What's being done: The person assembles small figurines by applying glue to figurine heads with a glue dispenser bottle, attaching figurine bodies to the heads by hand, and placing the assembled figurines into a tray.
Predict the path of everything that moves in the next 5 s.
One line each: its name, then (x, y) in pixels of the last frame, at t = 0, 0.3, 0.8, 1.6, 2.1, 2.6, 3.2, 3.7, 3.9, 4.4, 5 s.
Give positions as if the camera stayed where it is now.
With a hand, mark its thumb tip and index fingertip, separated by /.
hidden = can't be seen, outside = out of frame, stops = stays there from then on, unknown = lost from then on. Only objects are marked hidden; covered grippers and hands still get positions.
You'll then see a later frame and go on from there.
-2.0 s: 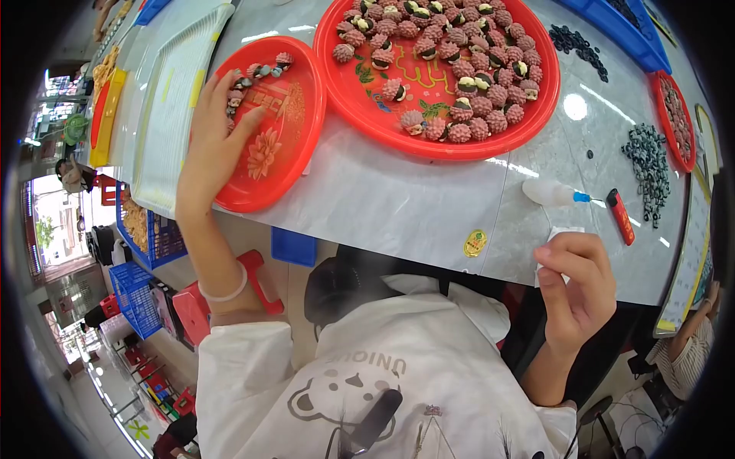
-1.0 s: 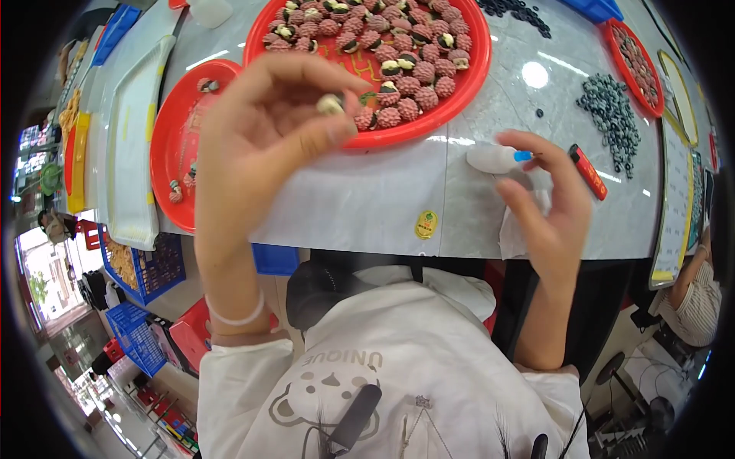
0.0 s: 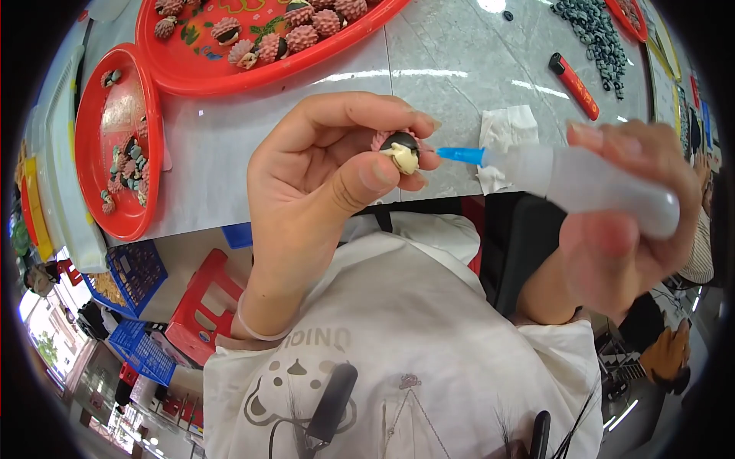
glue bottle with blue needle tip: (580, 184) (579, 192) (488, 65) (468, 65) stops
pink-haired figurine head: (397, 151) (395, 149) (373, 160) (369, 156) (455, 174) (448, 193) (438, 172) (417, 186) (422, 204) (483, 177) (441, 187)
grey-blue figurine body: hidden hidden hidden (598, 58) (562, 164) (493, 200) (460, 175) (447, 191) (450, 219) (479, 220) hidden
left hand: (393, 165)/(394, 109) (390, 168)/(397, 106) (379, 166)/(378, 118) (380, 171)/(374, 116) (478, 203)/(445, 119) (455, 265)/(434, 159) (445, 197)/(416, 132) (422, 225)/(393, 156) (408, 237)/(393, 156) (384, 175)/(390, 97) (451, 227)/(445, 148)
right hand: (615, 236)/(627, 113) (589, 269)/(637, 157) (471, 90)/(500, 48) (612, 73)/(609, 48) (582, 198)/(577, 126) (481, 218)/(532, 203) (462, 185)/(485, 167) (465, 180)/(478, 177) (441, 266)/(473, 206) (447, 279)/(483, 135) (408, 252)/(462, 132)

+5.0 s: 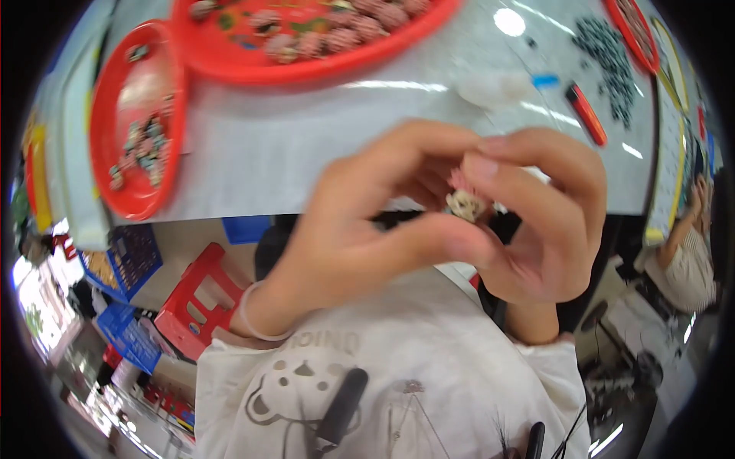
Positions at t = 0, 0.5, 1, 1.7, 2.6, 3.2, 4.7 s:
glue bottle with blue needle tip: (496, 88) (496, 88) (496, 88) (576, 150) (588, 207) (515, 95) (507, 86)
pink-haired figurine head: outside outside (254, 12) (416, 137) (431, 155) (412, 151) (424, 150)
left hand: (489, 227)/(477, 164) (150, 139)/(156, 114) (246, 7)/outside (409, 153)/(419, 97) (443, 182)/(435, 118) (413, 165)/(410, 118) (424, 166)/(425, 113)
right hand: (436, 253)/(501, 152) (502, 215)/(537, 149) (577, 184)/(592, 155) (565, 183)/(575, 110) (561, 277)/(621, 180) (492, 117)/(522, 82) (633, 155)/(615, 122)

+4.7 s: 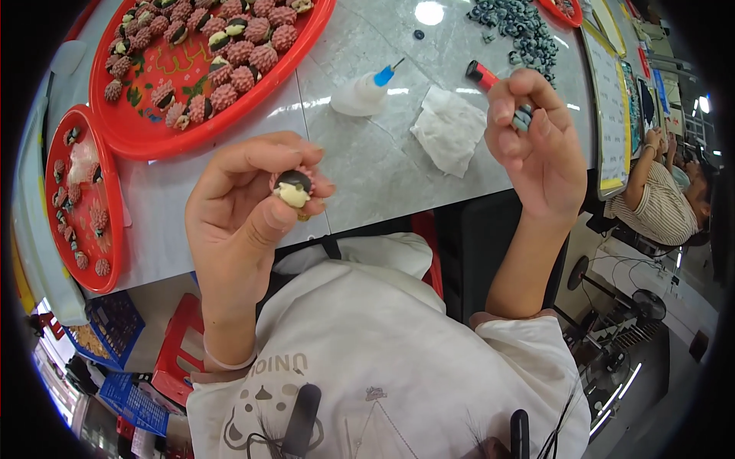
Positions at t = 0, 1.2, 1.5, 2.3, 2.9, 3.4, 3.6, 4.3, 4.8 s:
pink-haired figurine head: (293, 188) (355, 220) (340, 210) (346, 230) (376, 184) (372, 197) (372, 202) (347, 216) (208, 216)
grey-blue figurine body: (521, 118) (384, 217) (366, 210) (362, 257) (367, 211) (361, 223) (361, 227) (331, 237) hidden
left hand: (283, 210)/(290, 150) (349, 274)/(334, 187) (343, 245)/(328, 179) (317, 248)/(312, 125) (345, 226)/(352, 185) (333, 232)/(339, 195) (339, 233)/(339, 200) (360, 238)/(333, 207) (212, 215)/(201, 176)
right hand: (546, 114)/(516, 85) (377, 258)/(410, 205) (361, 248)/(392, 213) (369, 313)/(344, 187) (351, 233)/(386, 155) (349, 242)/(375, 166) (347, 246)/(371, 170) (333, 239)/(348, 191) (345, 262)/(350, 202)

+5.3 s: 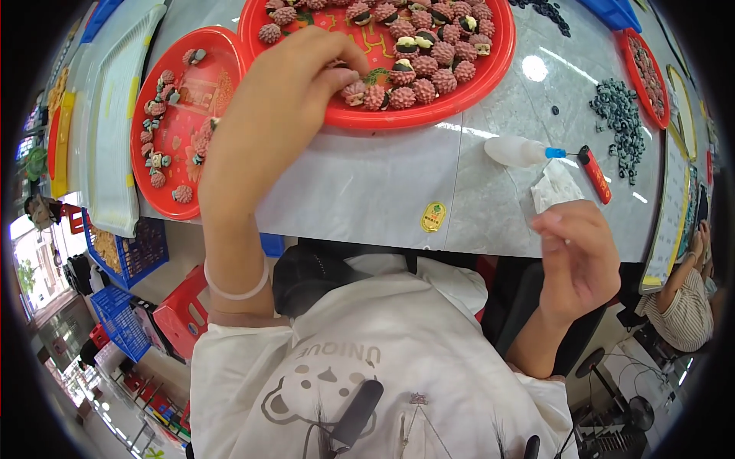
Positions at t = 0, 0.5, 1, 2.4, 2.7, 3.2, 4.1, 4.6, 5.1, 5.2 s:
glue bottle with blue needle tip: (517, 151) (530, 163) (595, 225) (532, 146) stops
pink-haired figurine head: (340, 67) (437, 179) (483, 207) (495, 204) (505, 211) (508, 228) (512, 253) (505, 248) hidden hidden
grey-blue figurine body: hidden hidden hidden hidden hidden (593, 214) (520, 251) (512, 249) hidden hidden
left hand: (335, 75)/(352, 66) (414, 183)/(430, 149) (480, 221)/(477, 173) (456, 223)/(457, 185) (468, 226)/(468, 186) (487, 242)/(485, 186) (501, 272)/(484, 211) (501, 274)/(484, 214) (233, 94)/(253, 53) (324, 95)/(348, 67)
right hand: (544, 230)/(553, 217) (522, 182)/(532, 144) (630, 254)/(617, 185) (585, 142)/(593, 116) (602, 117)/(604, 99) (604, 231)/(595, 198) (513, 271)/(547, 253) (489, 273)/(531, 243) (583, 248)/(584, 206) (581, 226)/(582, 198)

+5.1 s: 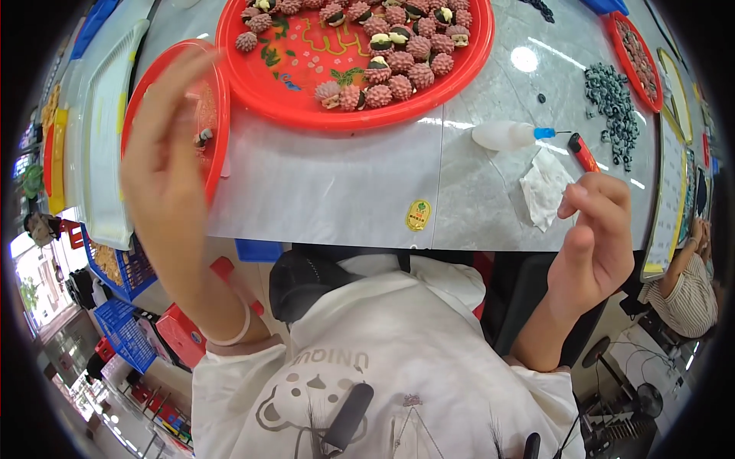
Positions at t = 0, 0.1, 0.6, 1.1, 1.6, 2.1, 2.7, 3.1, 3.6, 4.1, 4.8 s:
glue bottle with blue needle tip: (505, 135) (505, 135) (509, 134) (587, 214) (577, 232) (584, 253) (501, 136) stops
pink-haired figurine head: (328, 94) (328, 94) (351, 105) (435, 204) (453, 212) (454, 208) (451, 208) (463, 213) (458, 216) (478, 234) (482, 230)
grey-blue figurine body: hidden hidden hidden hidden hidden hidden hidden hidden (608, 110) (575, 203) (508, 234)
left hand: (203, 104)/(221, 62) (292, 97)/(315, 66) (331, 106)/(349, 81) (435, 237)/(431, 171) (459, 241)/(453, 175) (457, 238)/(450, 177) (448, 233)/(442, 186) (460, 236)/(458, 187) (458, 237)/(460, 189) (485, 256)/(472, 194) (484, 256)/(465, 189)
right hand: (575, 238)/(574, 193) (572, 214)/(572, 184) (538, 151)/(540, 123) (601, 248)/(598, 161) (622, 277)/(619, 186) (607, 301)/(632, 220) (564, 144)/(568, 118) (607, 114)/(611, 100) (619, 119)/(618, 106) (594, 219)/(576, 177) (498, 269)/(535, 230)

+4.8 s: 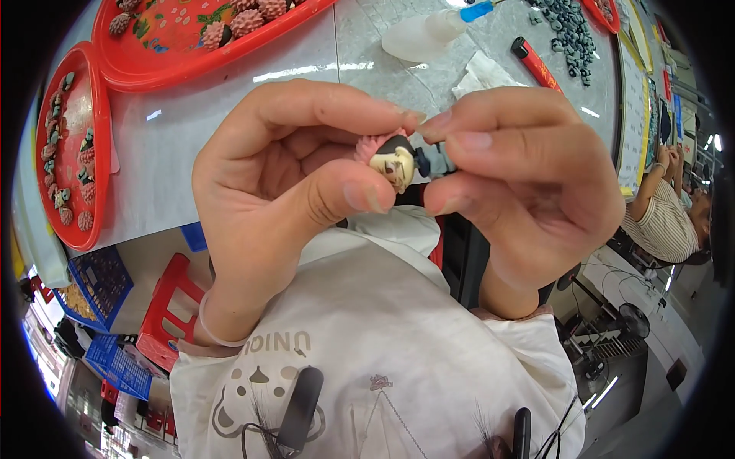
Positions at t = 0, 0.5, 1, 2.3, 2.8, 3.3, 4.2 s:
pink-haired figurine head: (389, 161) (376, 171) (383, 174) hidden hidden hidden hidden
grey-blue figurine body: (434, 160) (413, 173) (404, 205) hidden hidden hidden hidden
left hand: (393, 201)/(363, 110) (378, 234)/(357, 134) (347, 174)/(355, 70) (67, 143)/(56, 120) (82, 174)/(78, 145) (86, 196)/(80, 166) (141, 173)/(146, 129)
right hand: (429, 215)/(478, 148) (397, 218)/(445, 163) (416, 303)/(383, 120) (536, 16)/outside (504, 12)/outside (535, 16)/(531, 4) (524, 16)/(527, 8)

